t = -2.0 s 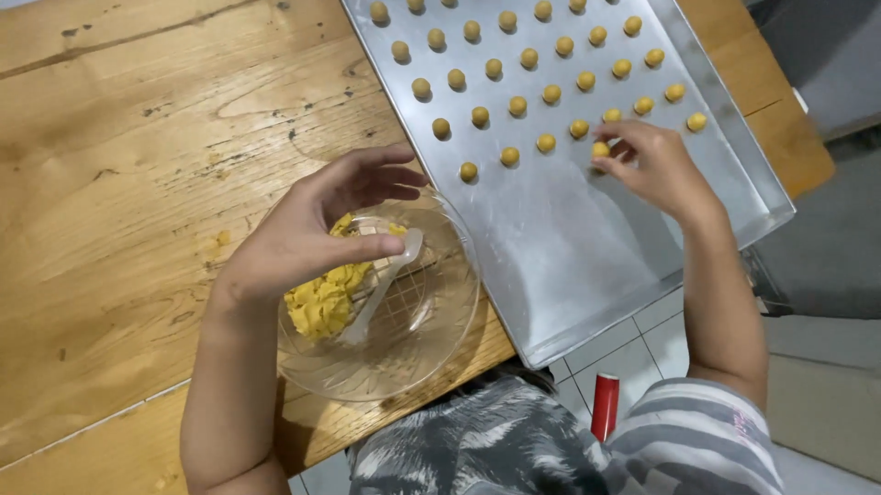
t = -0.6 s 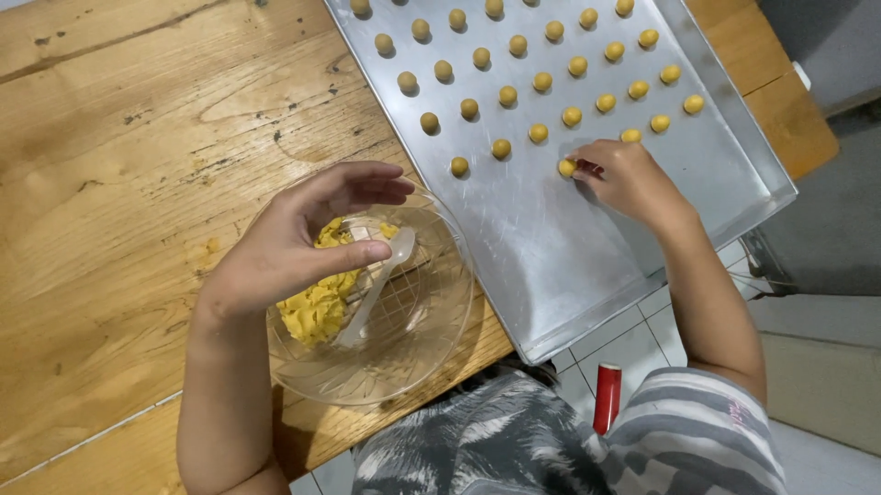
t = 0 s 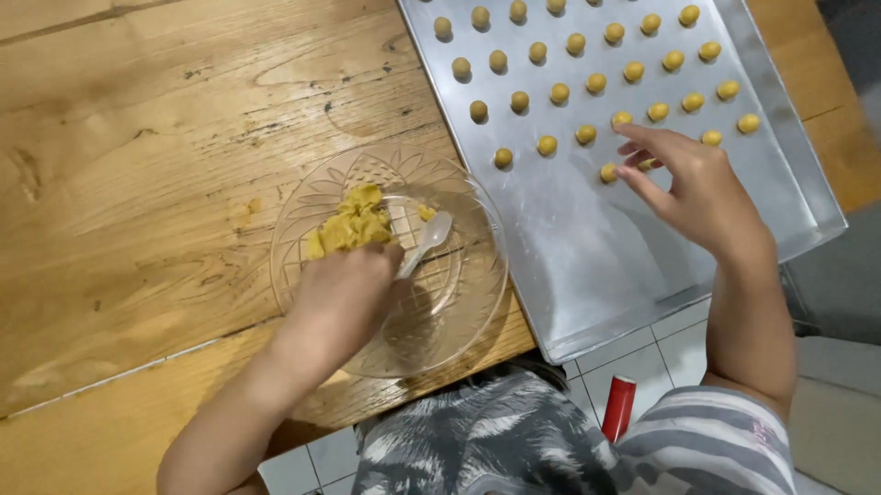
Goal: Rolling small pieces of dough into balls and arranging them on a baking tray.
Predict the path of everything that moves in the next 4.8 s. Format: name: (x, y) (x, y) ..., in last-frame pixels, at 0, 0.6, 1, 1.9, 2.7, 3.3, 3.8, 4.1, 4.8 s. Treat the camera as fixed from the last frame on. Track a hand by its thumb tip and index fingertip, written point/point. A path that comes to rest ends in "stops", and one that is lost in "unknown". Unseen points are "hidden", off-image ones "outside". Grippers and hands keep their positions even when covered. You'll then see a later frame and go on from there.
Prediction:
translucent plastic spoon: (412, 263) (373, 240) (317, 168) (321, 175) (336, 183) (332, 186) (337, 198) (330, 191) (313, 181)
yellow dough ball: hidden hidden hidden hidden hidden hidden hidden (378, 217) (423, 219)
left hand: (389, 281)/(384, 289) (364, 292)/(353, 279) (289, 224)/(309, 195) (299, 232)/(315, 202) (307, 236)/(325, 210) (313, 244)/(322, 215) (325, 252)/(323, 220) (286, 231)/(317, 213) (306, 238)/(315, 204)
right hand: (618, 178)/(616, 129) (468, 208)/(451, 195) (394, 246)/(375, 230) (407, 213)/(359, 203) (397, 218)/(401, 206) (384, 220)/(375, 202) (377, 222)/(362, 215) (392, 217)/(368, 208) (433, 210)/(440, 222)

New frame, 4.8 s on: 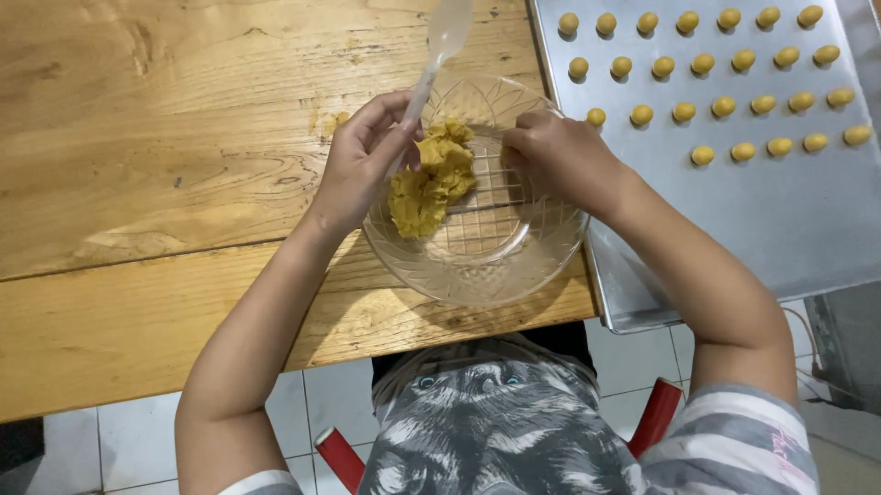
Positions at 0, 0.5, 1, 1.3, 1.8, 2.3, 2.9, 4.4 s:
translucent plastic spoon: (431, 71) (437, 72) (437, 77) (437, 75) (404, 79) (411, 80) (417, 82) (437, 96)
left hand: (415, 123)/(425, 98) (411, 127)/(426, 101) (414, 128)/(427, 103) (415, 126)/(428, 102) (405, 122)/(405, 94) (407, 124)/(410, 96) (410, 127)/(412, 102) (423, 140)/(427, 115)
right hand: (520, 149)/(526, 163) (507, 166)/(505, 168) (515, 146)/(506, 136) (509, 159)/(494, 146) (503, 170)/(491, 157) (448, 134)/(443, 133) (487, 152)/(483, 158) (523, 152)/(509, 147)

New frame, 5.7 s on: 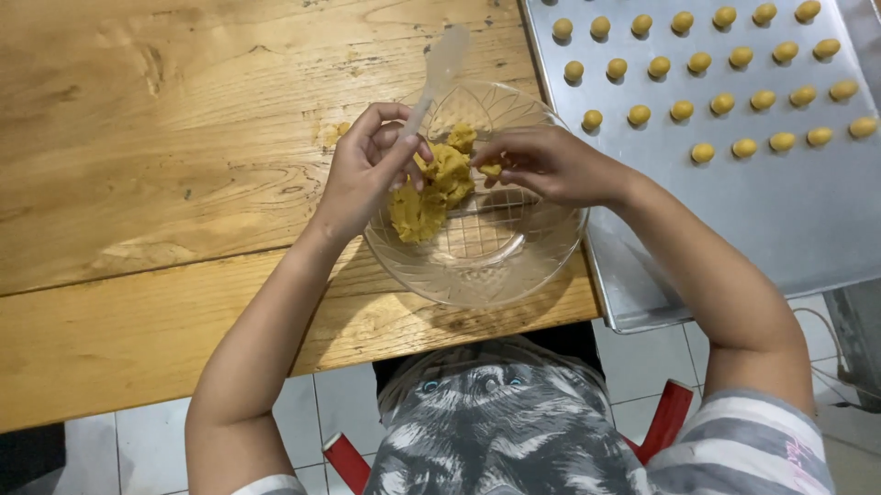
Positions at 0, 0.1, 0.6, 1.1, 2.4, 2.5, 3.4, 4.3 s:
translucent plastic spoon: (427, 96) (430, 97) (433, 98) (434, 100) (473, 156) (473, 158) (479, 182) (479, 181)
yellow dough ball: (489, 169) (489, 167) (506, 153) (523, 135) (517, 131) (507, 138) (519, 155) (518, 154)
left hand: (414, 141)/(418, 116) (413, 140)/(419, 116) (415, 142)/(421, 118) (415, 144)/(421, 120) (458, 184)/(465, 169) (461, 185)/(466, 173) (463, 210)/(471, 188) (464, 206)/(470, 187)
right hand: (500, 177)/(472, 161) (499, 178)/(469, 159) (499, 162)/(479, 156) (511, 142)/(499, 145) (518, 135)/(520, 120) (512, 140)/(515, 129) (508, 163)/(496, 143) (512, 148)/(502, 144)

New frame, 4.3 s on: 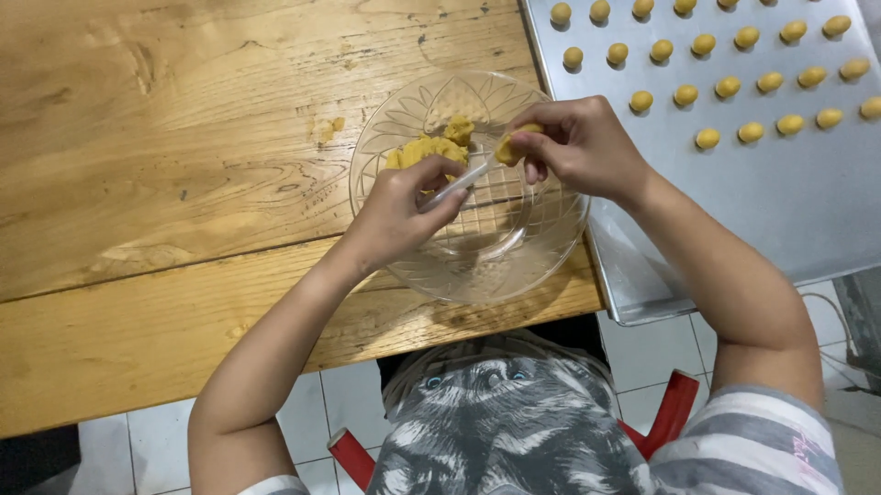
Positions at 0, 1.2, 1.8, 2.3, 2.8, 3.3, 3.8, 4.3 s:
translucent plastic spoon: (476, 173) (471, 153) (480, 160) hidden hidden hidden hidden (392, 215)
yellow dough ball: (516, 144) (511, 117) (512, 115) (536, 117) hidden hidden hidden hidden
left hand: (461, 199)/(467, 179) (460, 182)/(465, 168) (469, 198)/(469, 176) (456, 144)/(416, 43) (504, 33)/outside (481, 45)/(455, 30) (475, 21)/(367, 57) (509, 109)/(552, 32)
right hand: (510, 139)/(499, 134) (542, 113)/(511, 86) (506, 122)/(513, 104) (532, 131)/(540, 111) (500, 110)/(532, 27) (389, 290)/(320, 142) (373, 208)/(336, 114) (433, 224)/(343, 93)

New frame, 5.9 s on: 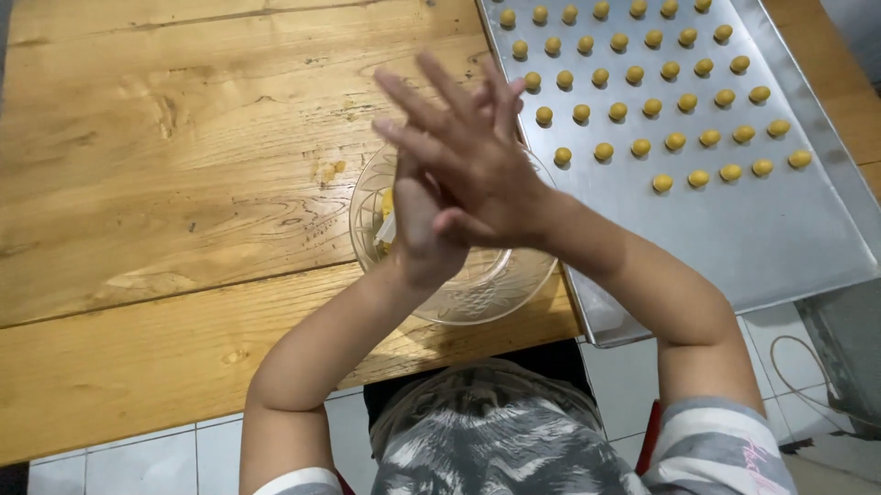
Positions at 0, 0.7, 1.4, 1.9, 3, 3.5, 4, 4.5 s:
yellow dough ball: hidden hidden hidden hidden (466, 166) (513, 152) (510, 164) (505, 169)
left hand: (446, 147)/(475, 101) (479, 182)/(498, 98) (433, 202)/(463, 124) (496, 171)/(515, 111) (464, 96)/(521, 90) (504, 158)/(535, 129) (507, 168)/(525, 134) (508, 175)/(520, 137)
right hand: (433, 233)/(375, 130) (432, 263)/(365, 155) (426, 249)/(357, 138) (419, 291)/(344, 191) (455, 167)/(462, 154) (486, 166)/(535, 121) (493, 165)/(515, 136) (491, 174)/(508, 151)

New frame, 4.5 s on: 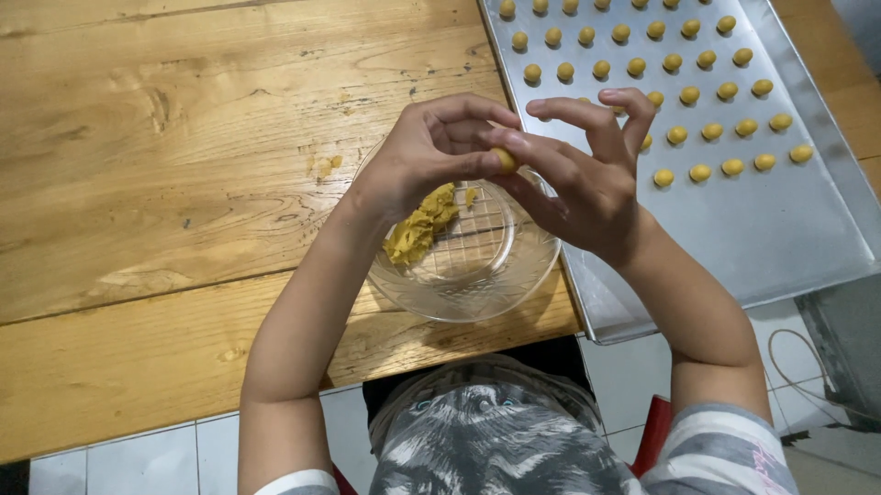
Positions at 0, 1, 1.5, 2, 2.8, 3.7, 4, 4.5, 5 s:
translucent plastic spoon: hidden hidden hidden hidden hidden hidden hidden (414, 172) (401, 140)
yellow dough ball: (502, 161) (497, 167) (497, 169) (500, 170) (519, 196) (631, 185) stops
left hand: (506, 167)/(518, 128) (486, 175)/(526, 125) (486, 172)/(524, 126) (498, 168)/(515, 127) (519, 219)/(542, 116) (517, 200)/(531, 117) (468, 183)/(451, 148) (398, 199)/(383, 197) (396, 177)/(387, 166)
right hand: (488, 166)/(506, 142) (482, 174)/(503, 155) (484, 181)/(502, 158) (478, 176)/(499, 156) (519, 210)/(512, 185) (634, 195)/(633, 184) (623, 199)/(634, 151) (492, 192)/(470, 173) (467, 181)/(459, 166)

